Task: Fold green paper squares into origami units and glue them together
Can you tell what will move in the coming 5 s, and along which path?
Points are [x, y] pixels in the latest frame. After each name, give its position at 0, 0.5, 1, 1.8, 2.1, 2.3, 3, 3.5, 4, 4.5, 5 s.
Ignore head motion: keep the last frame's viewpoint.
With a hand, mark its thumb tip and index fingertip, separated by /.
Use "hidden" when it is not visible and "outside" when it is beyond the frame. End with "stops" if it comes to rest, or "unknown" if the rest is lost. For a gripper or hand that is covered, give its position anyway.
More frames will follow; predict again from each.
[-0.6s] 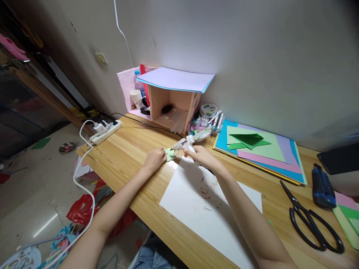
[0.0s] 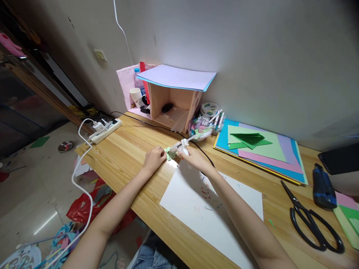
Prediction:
white hot glue gun: [182, 146] [181, 146] [183, 146] [185, 145] [189, 141] [190, 139] [168, 133] [165, 137] stops
light green origami clover: [169, 153] [169, 153] [169, 153] [169, 153] [170, 153] [170, 153] [156, 158] [186, 159] [231, 175] [232, 180] [231, 180]
left hand: [165, 153]/[164, 157] [165, 153]/[164, 157] [166, 153]/[164, 157] [168, 152]/[164, 154] [168, 152]/[164, 153] [167, 152]/[166, 147] [153, 156]/[151, 156] [181, 159]/[179, 153] [229, 173]/[224, 170] [228, 176]/[226, 174] [227, 177]/[226, 170]
right hand: [179, 151]/[183, 159] [179, 152]/[183, 160] [180, 152]/[181, 156] [183, 151]/[185, 157] [186, 148]/[189, 155] [187, 145]/[188, 152] [166, 139]/[166, 140] [176, 151]/[175, 145] [230, 176]/[226, 173] [232, 178]/[226, 177] [232, 177]/[229, 177]

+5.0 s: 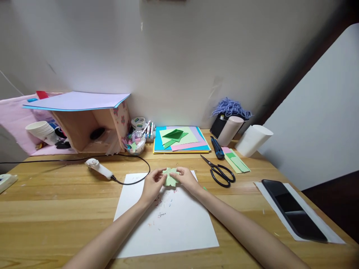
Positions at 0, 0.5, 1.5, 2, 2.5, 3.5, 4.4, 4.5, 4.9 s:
light green origami clover: [171, 177] [169, 177] [169, 176] [172, 181] [174, 184] stops
left hand: [168, 175]/[167, 170] [165, 175]/[164, 170] [163, 174]/[163, 170] [165, 174]/[166, 176] [155, 167]/[155, 171] [157, 168]/[168, 167] [167, 173]/[170, 169] [160, 170]/[165, 168] [174, 183]/[168, 176]
right hand: [170, 174]/[170, 176] [172, 170]/[170, 176] [173, 169]/[170, 171] [174, 169]/[173, 175] [175, 171]/[175, 171] [175, 171]/[175, 174] [173, 175]/[171, 178] [177, 168]/[174, 169] [177, 167]/[180, 169]

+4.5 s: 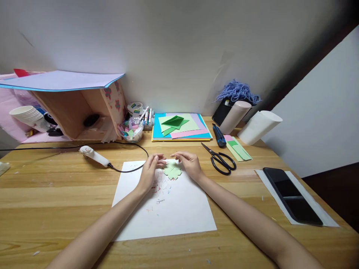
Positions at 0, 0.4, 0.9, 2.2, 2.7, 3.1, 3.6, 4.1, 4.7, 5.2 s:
light green origami clover: [173, 171] [173, 171] [173, 170] [162, 160] [166, 161] [167, 161] [168, 163] [167, 165] [168, 163] [165, 167]
left hand: [158, 157]/[163, 156] [172, 170]/[167, 163] [173, 175]/[167, 166] [158, 158]/[161, 165] [164, 160]/[166, 162] [167, 164]/[168, 162] [169, 165]/[169, 163] [169, 165]/[169, 164] [170, 165]/[169, 164] [168, 165]/[167, 169]
right hand: [176, 155]/[172, 157] [176, 155]/[179, 157] [175, 156]/[178, 158] [157, 125]/[155, 133] [168, 161]/[170, 163] [169, 164]/[169, 164] [170, 163]/[172, 166] [169, 165]/[170, 168] [171, 161]/[173, 164] [170, 164]/[174, 166]

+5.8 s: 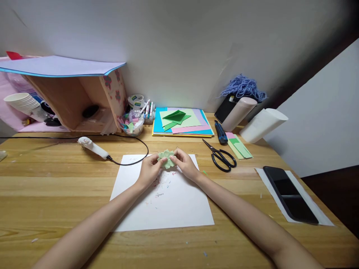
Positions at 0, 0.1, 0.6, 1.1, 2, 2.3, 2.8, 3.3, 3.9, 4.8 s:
left hand: [167, 158]/[165, 164] [167, 158]/[166, 162] [157, 152]/[160, 153] [166, 157]/[166, 160] [162, 152]/[168, 160] [167, 156]/[168, 156] [170, 158]/[169, 167] [162, 153]/[169, 161] [168, 157]/[168, 159] [165, 154]/[165, 165]
right hand: [171, 156]/[174, 160] [171, 156]/[175, 159] [176, 151]/[177, 156] [173, 155]/[175, 157] [177, 157]/[175, 157] [179, 152]/[175, 146] [171, 158]/[173, 161] [179, 155]/[171, 152] [170, 158]/[166, 156] [173, 152]/[176, 160]

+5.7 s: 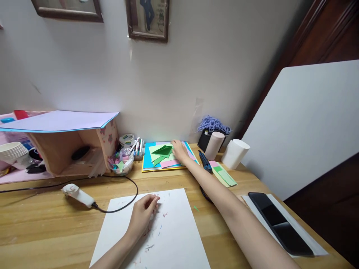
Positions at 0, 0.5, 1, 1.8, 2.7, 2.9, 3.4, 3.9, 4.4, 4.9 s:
creased green paper square: [164, 150] [163, 154] [163, 172] [158, 182] [161, 207] [161, 206] [160, 199] [164, 200] [165, 203] [167, 203]
left hand: [159, 198]/[160, 202] [159, 198]/[160, 204] [159, 199]/[160, 203] [160, 199]/[160, 204] [159, 200]/[161, 196] [159, 198]/[161, 197] [161, 200]/[161, 196] [162, 201]/[168, 204] stops
right hand: [173, 150]/[170, 144] [170, 153]/[171, 156] [172, 164]/[170, 168] [168, 176]/[165, 178] [174, 199]/[170, 185] [177, 198]/[169, 200] [172, 206]/[172, 208] [174, 197]/[179, 203] [174, 198]/[175, 192] [173, 197]/[173, 190]

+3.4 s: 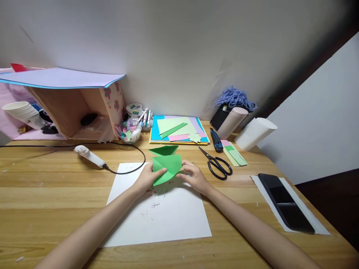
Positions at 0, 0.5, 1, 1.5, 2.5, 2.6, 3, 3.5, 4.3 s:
creased green paper square: [167, 168] [171, 169] [171, 172] [173, 172] [172, 172] [172, 172] [172, 176] [173, 182] [170, 178]
left hand: [168, 169]/[167, 165] [169, 170]/[174, 172] [171, 171]/[170, 172] [170, 171]/[171, 172] [167, 169]/[170, 170] [167, 170]/[170, 170] [170, 172]/[170, 176] [172, 176]/[173, 182] [168, 172]/[167, 180]
right hand: [178, 175]/[178, 177] [181, 167]/[185, 173] [181, 168]/[182, 163] [180, 167]/[180, 161] [181, 165]/[184, 167] [181, 165]/[184, 166] [180, 167]/[183, 168] [178, 172]/[179, 172] [173, 175]/[177, 177]

